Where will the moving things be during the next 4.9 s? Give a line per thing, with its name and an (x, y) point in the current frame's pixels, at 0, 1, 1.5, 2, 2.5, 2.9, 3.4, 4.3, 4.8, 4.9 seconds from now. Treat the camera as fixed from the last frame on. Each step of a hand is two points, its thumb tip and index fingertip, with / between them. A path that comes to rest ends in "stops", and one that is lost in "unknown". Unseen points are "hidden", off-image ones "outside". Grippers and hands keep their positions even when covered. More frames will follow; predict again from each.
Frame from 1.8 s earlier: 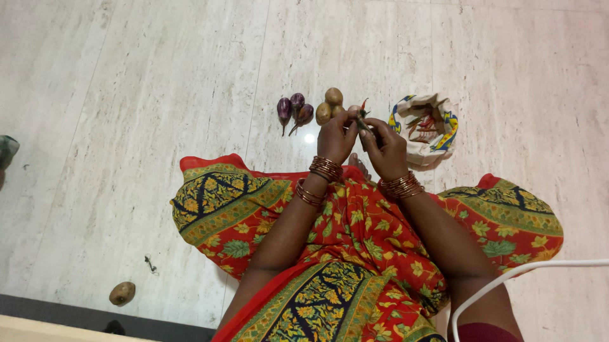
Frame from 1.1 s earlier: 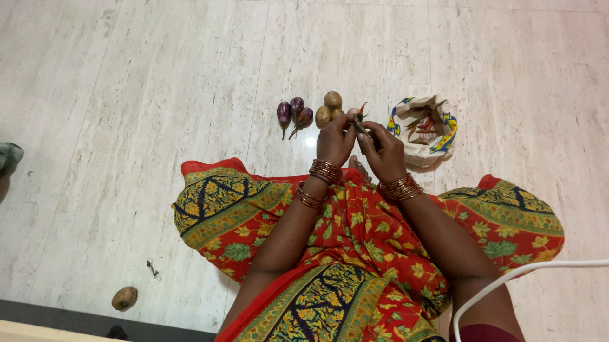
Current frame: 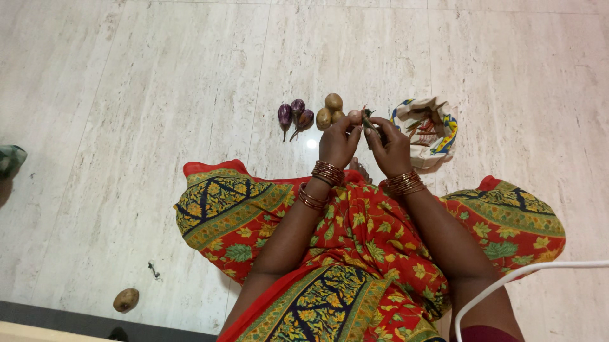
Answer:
small red chili: (364, 112) (367, 111) (365, 105) (370, 105) (374, 113) (364, 104) (376, 112) (338, 104) (330, 125) (332, 126)
small metal peeler: (367, 121) (372, 118) (364, 123) (370, 120) (376, 113) (362, 124) (382, 110) (342, 160) (347, 154) (348, 153)
left hand: (360, 127)/(357, 122) (363, 125)/(362, 120) (357, 118)/(360, 112) (365, 119)/(367, 113) (369, 123)/(372, 118) (360, 115)/(362, 111) (371, 121)/(373, 117) (337, 110)/(337, 109) (328, 129)/(326, 128) (327, 130)/(328, 130)
right hand: (368, 129)/(370, 119) (372, 127)/(375, 118) (365, 130)/(367, 121) (371, 128)/(372, 119) (377, 118)/(379, 110) (364, 133)/(364, 125) (382, 119)/(383, 113) (346, 165)/(345, 159) (346, 172)/(347, 166) (346, 171)/(349, 167)

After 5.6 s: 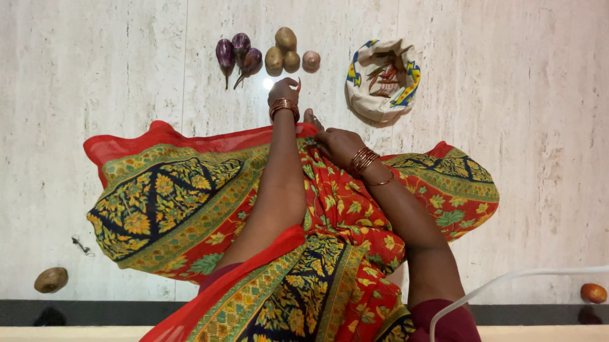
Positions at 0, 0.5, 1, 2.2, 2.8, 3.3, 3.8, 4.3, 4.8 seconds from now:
small red chili: (299, 85) (296, 79) (294, 84) hidden hidden (288, 98) stops
small metal peeler: (317, 123) (361, 90) hidden hidden (361, 85) (360, 90) (361, 87) (387, 78) (362, 81)
dark reddish-brown chili: hidden hidden hidden hidden hidden hidden hidden (363, 44) (322, 77)
left hand: (294, 92)/(295, 86) (308, 98)/(300, 91) (308, 97)/(303, 94) (309, 94)/(305, 96) (347, 72)/(345, 98) (368, 71)/(363, 90) (368, 69)/(371, 69) (363, 56)/(363, 45) (328, 97)/(325, 87)
right hand: (317, 146)/(320, 141) (367, 92)/(368, 89) (390, 83)/(389, 75) (389, 89)/(391, 77) (360, 106)/(354, 91) (364, 110)/(361, 90) (366, 106)/(362, 82) (386, 91)/(397, 67) (362, 94)/(373, 74)

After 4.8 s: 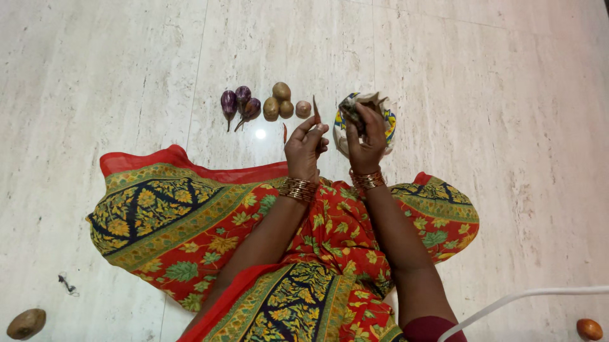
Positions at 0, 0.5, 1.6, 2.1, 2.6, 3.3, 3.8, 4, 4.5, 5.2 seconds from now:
small metal peeler: (350, 112) (323, 132) (332, 121) (319, 130) (336, 121) (344, 119) (332, 124) (341, 118) (329, 121) (326, 124)
dark reddish-brown chili: (316, 111) (319, 124) (334, 127) (322, 110) (331, 116) (347, 128) (332, 122) (346, 125) (333, 107) (329, 107)
left hand: (321, 127)/(318, 120) (318, 135)/(317, 123) (335, 132)/(336, 124) (321, 128)/(322, 122) (334, 131)/(334, 127) (341, 139)/(343, 130) (335, 135)/(337, 127) (344, 139)/(345, 128) (332, 128)/(333, 116) (330, 126)/(331, 116)
right hand: (351, 122)/(359, 106) (330, 138)/(329, 127) (338, 126)/(339, 115) (327, 136)/(325, 126) (343, 126)/(341, 119) (350, 124)/(350, 116) (337, 130)/(339, 121) (347, 123)/(347, 114) (336, 130)/(336, 117) (333, 131)/(332, 121)

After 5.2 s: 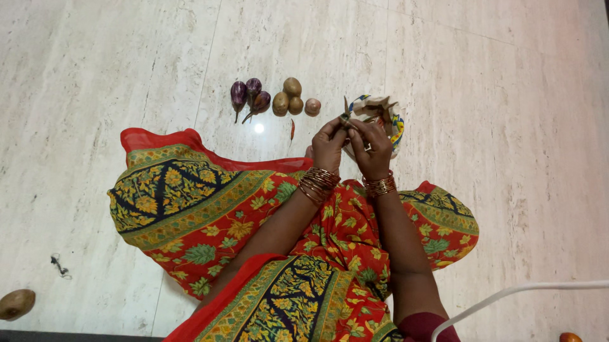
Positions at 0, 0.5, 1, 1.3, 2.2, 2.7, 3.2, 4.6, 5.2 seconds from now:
small metal peeler: (346, 123) (355, 119) (363, 115) (357, 120) (357, 122) (365, 116) (350, 124) (365, 115) (357, 119)
dark reddish-brown chili: (346, 107) (349, 112) (361, 125) (348, 111) (348, 111) (362, 125) (344, 109) (360, 117) (354, 104)
left hand: (346, 126)/(346, 117) (352, 131)/(352, 120) (361, 137)/(363, 126) (351, 127)/(353, 120) (347, 126)/(352, 121) (359, 134)/(361, 128) (341, 124)/(343, 117) (361, 130)/(360, 120) (351, 126)/(351, 118)
right hand: (352, 130)/(353, 120) (359, 127)/(361, 116) (368, 124)/(369, 114) (362, 127)/(364, 116) (362, 129)/(363, 119) (369, 126)/(371, 115) (355, 131)/(355, 121) (370, 123)/(372, 114) (362, 127)/(364, 117)

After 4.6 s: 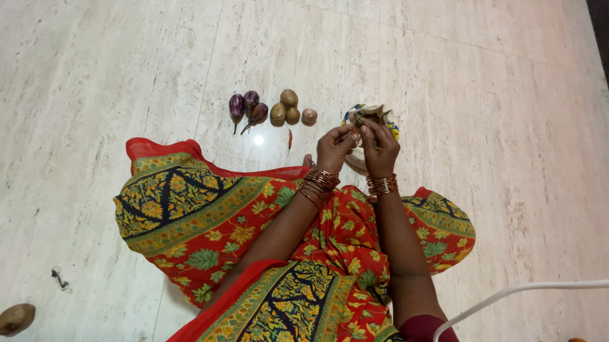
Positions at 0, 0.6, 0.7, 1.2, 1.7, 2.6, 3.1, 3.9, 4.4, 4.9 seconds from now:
small metal peeler: (358, 121) (350, 125) (359, 121) (343, 130) (343, 129) (353, 125) (341, 132) (340, 132) (357, 122) (335, 129)
dark reddish-brown chili: (354, 123) (348, 111) (356, 125) (333, 111) (338, 111) (347, 119) (343, 114) (335, 116) (347, 131) (332, 116)
left hand: (355, 136)/(354, 126) (346, 132)/(346, 124) (354, 136)/(355, 129) (336, 127)/(334, 119) (336, 129)/(336, 120) (349, 135)/(350, 127) (336, 132)/(339, 126) (333, 132)/(336, 128) (347, 142)/(349, 138) (327, 132)/(330, 128)
right hand: (363, 128)/(365, 119) (356, 132)/(357, 123) (362, 130)/(364, 120) (349, 136)/(350, 126) (348, 136)/(349, 127) (357, 132)/(358, 122) (346, 140)/(346, 130) (344, 139)/(346, 128) (360, 129)/(362, 120) (339, 137)/(341, 127)

